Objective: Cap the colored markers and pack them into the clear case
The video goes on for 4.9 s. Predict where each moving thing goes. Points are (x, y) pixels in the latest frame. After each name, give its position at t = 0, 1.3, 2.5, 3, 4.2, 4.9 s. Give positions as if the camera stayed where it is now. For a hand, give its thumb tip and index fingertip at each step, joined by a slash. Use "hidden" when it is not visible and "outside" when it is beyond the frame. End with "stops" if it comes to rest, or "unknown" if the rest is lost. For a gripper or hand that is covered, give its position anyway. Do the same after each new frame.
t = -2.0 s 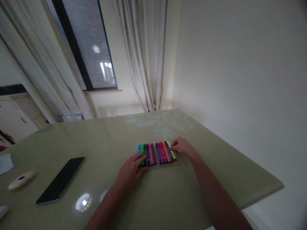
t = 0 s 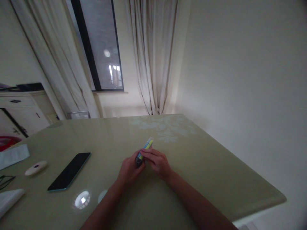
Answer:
clear plastic marker case: (144, 153) (149, 153) (178, 140) (185, 140) (186, 142) (157, 149)
yellow marker: (147, 148) (153, 152) hidden hidden hidden hidden
left hand: (143, 161)/(144, 150) (147, 166)/(147, 151) (146, 162)/(143, 148) (146, 162)/(144, 148) (145, 165)/(146, 161) (146, 163)/(145, 153)
right hand: (145, 158)/(139, 151) (157, 145)/(153, 141) (174, 144)/(170, 138) (180, 142)/(177, 137) (166, 147)/(165, 143) (156, 155)/(157, 147)

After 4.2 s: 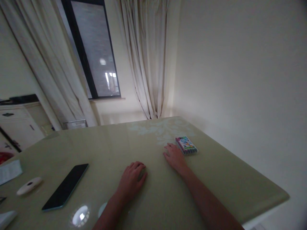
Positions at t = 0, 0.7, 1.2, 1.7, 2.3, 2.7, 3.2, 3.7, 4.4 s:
clear plastic marker case: (186, 145) (158, 154) (144, 166) (146, 166) (146, 165) (145, 163) (160, 167) (172, 170) (172, 170)
yellow marker: hidden hidden hidden (147, 166) (148, 166) (146, 168) (168, 167) (187, 166) (187, 166)
left hand: (146, 173)/(146, 168) (147, 171)/(146, 159) (144, 172)/(145, 160) (146, 170)/(148, 160) (144, 167)/(147, 161) (137, 157)/(140, 154) (141, 164)/(140, 160) (159, 194)/(152, 165) (159, 192)/(152, 164)
right hand: (167, 152)/(165, 147) (156, 160)/(158, 152) (149, 169)/(146, 155) (148, 167)/(146, 157) (154, 159)/(148, 157) (156, 153)/(154, 144) (169, 149)/(166, 145) (154, 158)/(151, 160) (152, 158)/(151, 160)

